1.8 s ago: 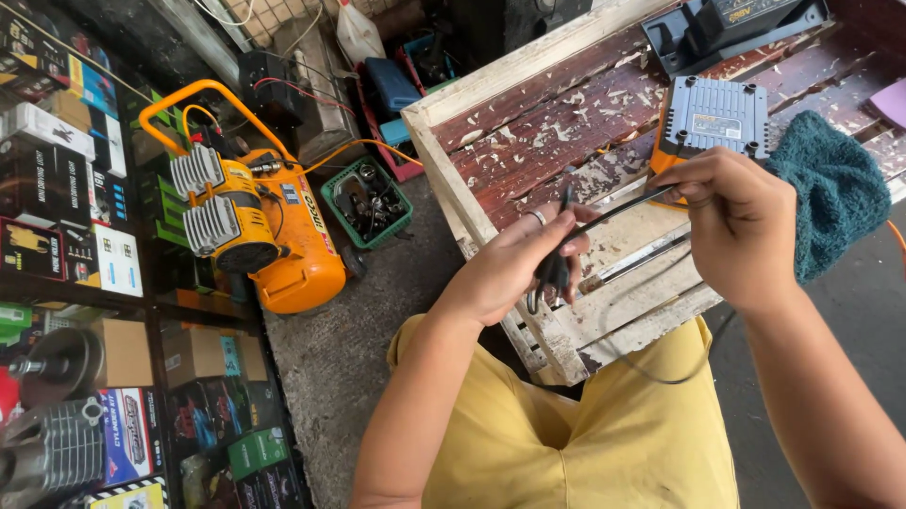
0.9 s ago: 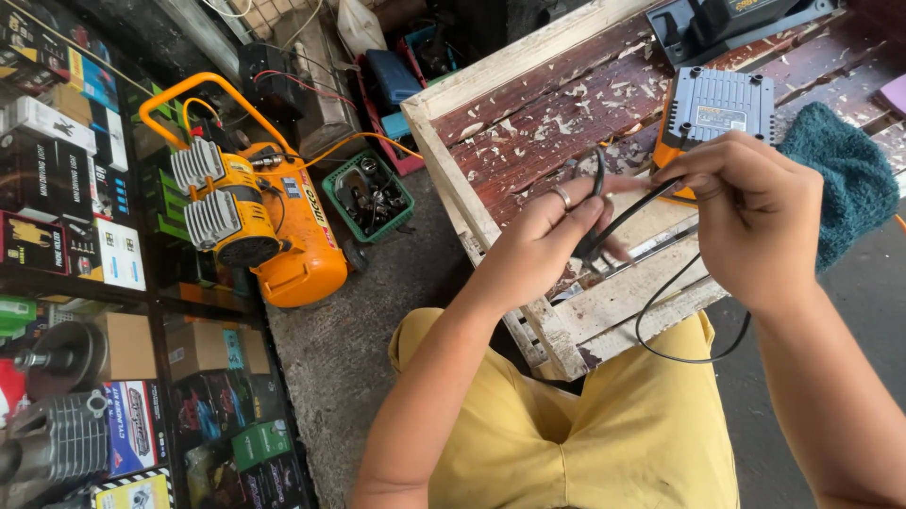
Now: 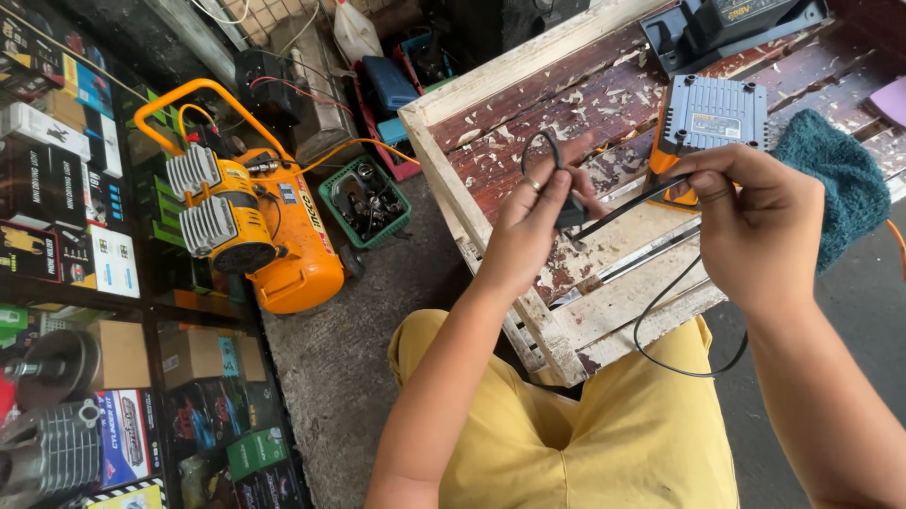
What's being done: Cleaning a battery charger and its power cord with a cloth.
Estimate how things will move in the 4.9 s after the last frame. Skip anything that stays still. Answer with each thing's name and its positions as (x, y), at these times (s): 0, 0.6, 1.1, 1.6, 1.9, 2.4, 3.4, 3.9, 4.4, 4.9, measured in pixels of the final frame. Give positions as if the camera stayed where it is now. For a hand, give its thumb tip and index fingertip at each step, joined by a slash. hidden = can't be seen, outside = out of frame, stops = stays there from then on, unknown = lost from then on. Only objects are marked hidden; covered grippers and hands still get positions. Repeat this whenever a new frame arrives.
black power cord with plug: (630, 205) (655, 175) (581, 234) (608, 172) (601, 179) (582, 214) (546, 226) (565, 269) (576, 160) (637, 152)
left hand: (568, 174)/(592, 140) (608, 235)/(635, 267) (485, 172)/(487, 225) (546, 199)/(568, 200) (531, 191)/(562, 195) (451, 155)/(463, 162) (448, 156)/(467, 164) (518, 169)/(541, 155) (471, 189)/(488, 199) (534, 182)/(528, 166)
right hand: (703, 176)/(677, 177) (739, 127)/(710, 130) (606, 219)/(585, 172) (662, 179)/(626, 207) (648, 178)/(619, 198) (650, 250)/(627, 239) (627, 273)/(617, 271) (578, 299)/(576, 299) (730, 211)/(722, 197) (888, 158)/(880, 147)

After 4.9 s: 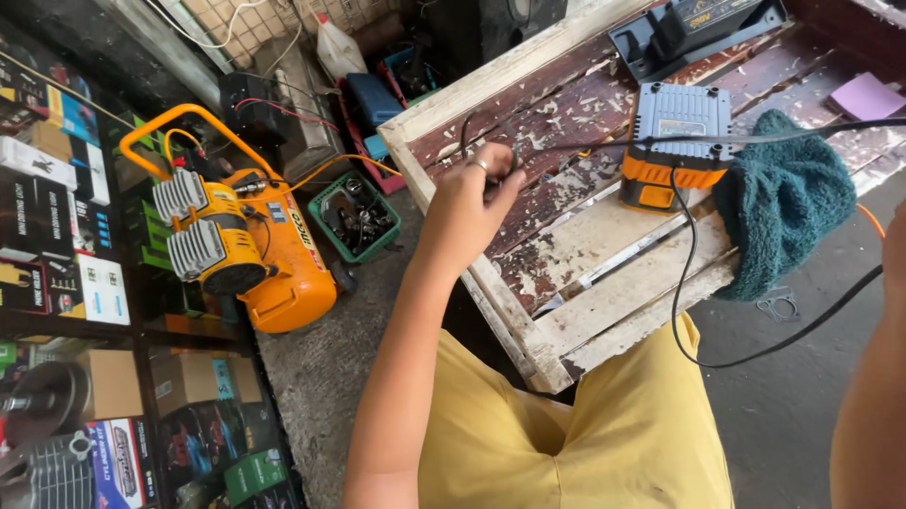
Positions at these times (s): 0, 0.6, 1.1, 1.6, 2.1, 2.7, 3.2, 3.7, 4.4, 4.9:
black power cord with plug: (623, 143) (634, 244) (539, 235) (573, 202) (594, 213) (552, 222) (544, 202) (556, 207) (603, 201) (580, 230)
left hand: (520, 178)/(514, 163) (457, 151)/(487, 162) (462, 164)/(499, 150) (565, 223)/(562, 261) (543, 232)/(565, 256) (543, 219)/(567, 245) (536, 217)/(548, 226) (517, 211)/(545, 243) (520, 222)/(549, 245) (531, 207)/(559, 222)
right hand: (877, 134)/(870, 123) (644, 225)/(689, 151) (590, 260)/(590, 256) (587, 218)/(592, 207) (644, 209)/(631, 205) (582, 218)/(578, 226) (595, 214)/(578, 203) (586, 205)/(570, 193) (682, 145)/(678, 149) (600, 236)/(600, 235)

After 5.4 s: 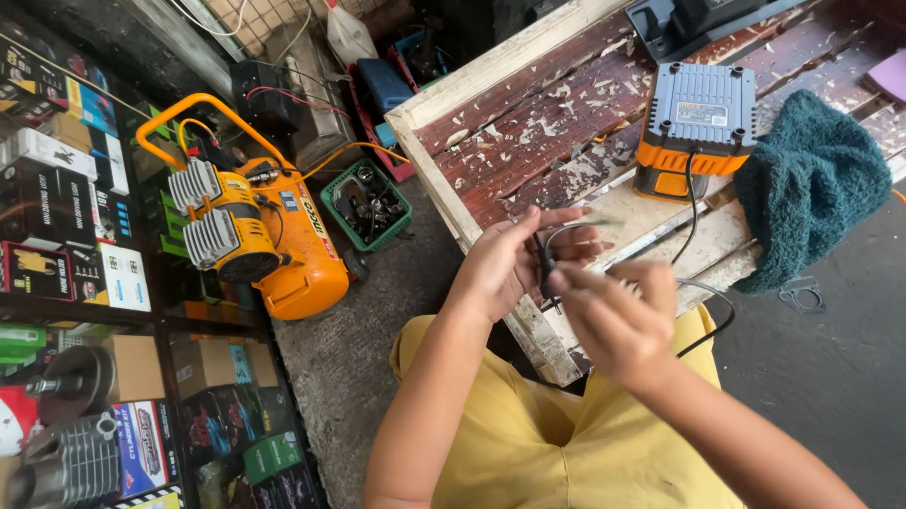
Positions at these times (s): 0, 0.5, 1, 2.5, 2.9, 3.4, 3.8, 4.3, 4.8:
black power cord with plug: (555, 247) (557, 275) (585, 267) (575, 232) (581, 266) (597, 188) (574, 185) (551, 233) (555, 239)
left hand: (535, 205)/(575, 212) (557, 220)/(589, 219) (619, 310)/(598, 241) (499, 198)/(515, 210) (490, 203)/(499, 212) (568, 216)/(577, 240) (478, 168)/(523, 180) (420, 164)/(456, 132) (547, 211)/(545, 185)
right hand: (567, 281)/(563, 294) (571, 316)/(578, 274) (618, 274)/(597, 277) (563, 291)/(610, 190) (582, 289)/(597, 192) (624, 189)/(600, 179) (588, 223)/(585, 188) (559, 261)/(548, 203) (552, 240)/(533, 231)

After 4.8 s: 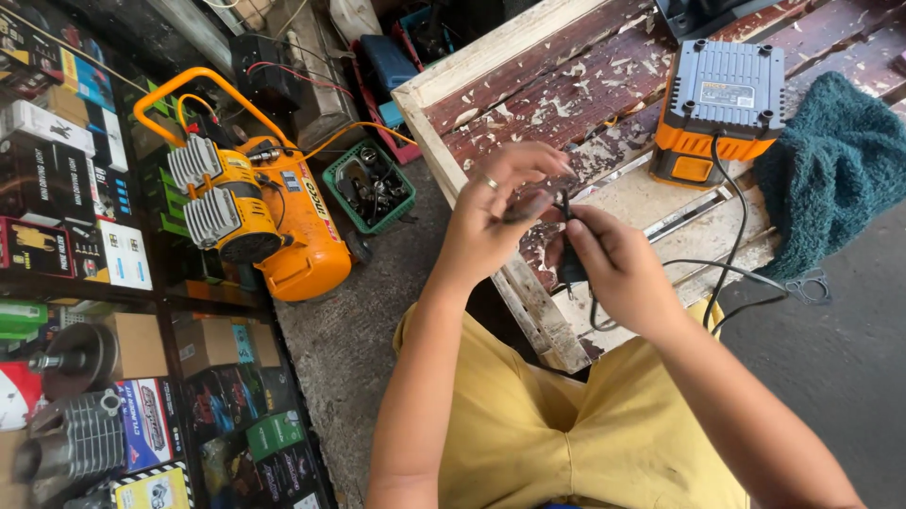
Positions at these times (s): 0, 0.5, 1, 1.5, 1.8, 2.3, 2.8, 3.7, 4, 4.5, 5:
black power cord with plug: (569, 226) (554, 249) (593, 243) (606, 227) (591, 232) (579, 233) (627, 188) (607, 189) (593, 160) (590, 147) (614, 243)
left hand: (563, 196)/(561, 169) (535, 188)/(552, 175) (519, 178)/(539, 162) (556, 214)/(577, 224) (530, 178)/(552, 173) (552, 199)/(574, 195) (624, 241)/(595, 177) (550, 206)/(537, 248) (465, 165)/(470, 206) (555, 214)/(596, 194) (495, 172)/(523, 173)
right hand: (564, 228)/(544, 218) (574, 280)/(556, 261) (681, 236)/(633, 220) (644, 197)/(624, 177) (620, 209)/(609, 207) (614, 223)/(600, 214) (627, 202)/(630, 195) (674, 167)/(672, 161) (647, 221)/(660, 171) (606, 199)/(609, 146) (671, 229)/(698, 224)

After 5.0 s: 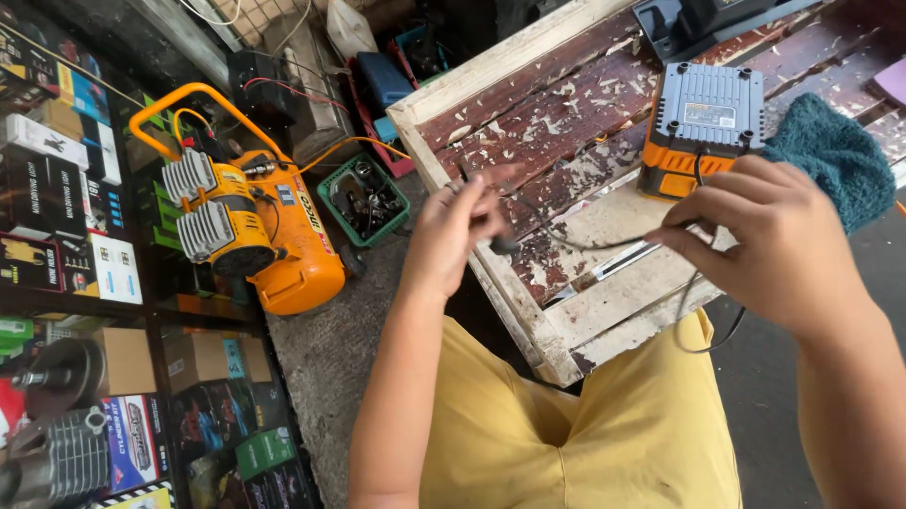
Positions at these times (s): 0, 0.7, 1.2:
black power cord with plug: (602, 246) (604, 95) (590, 208)
left hand: (485, 178)/(512, 179) (484, 179)/(486, 151) (561, 214)/(567, 196)
right hand: (657, 231)/(683, 226) (716, 150)/(763, 166) (603, 212)/(615, 204)

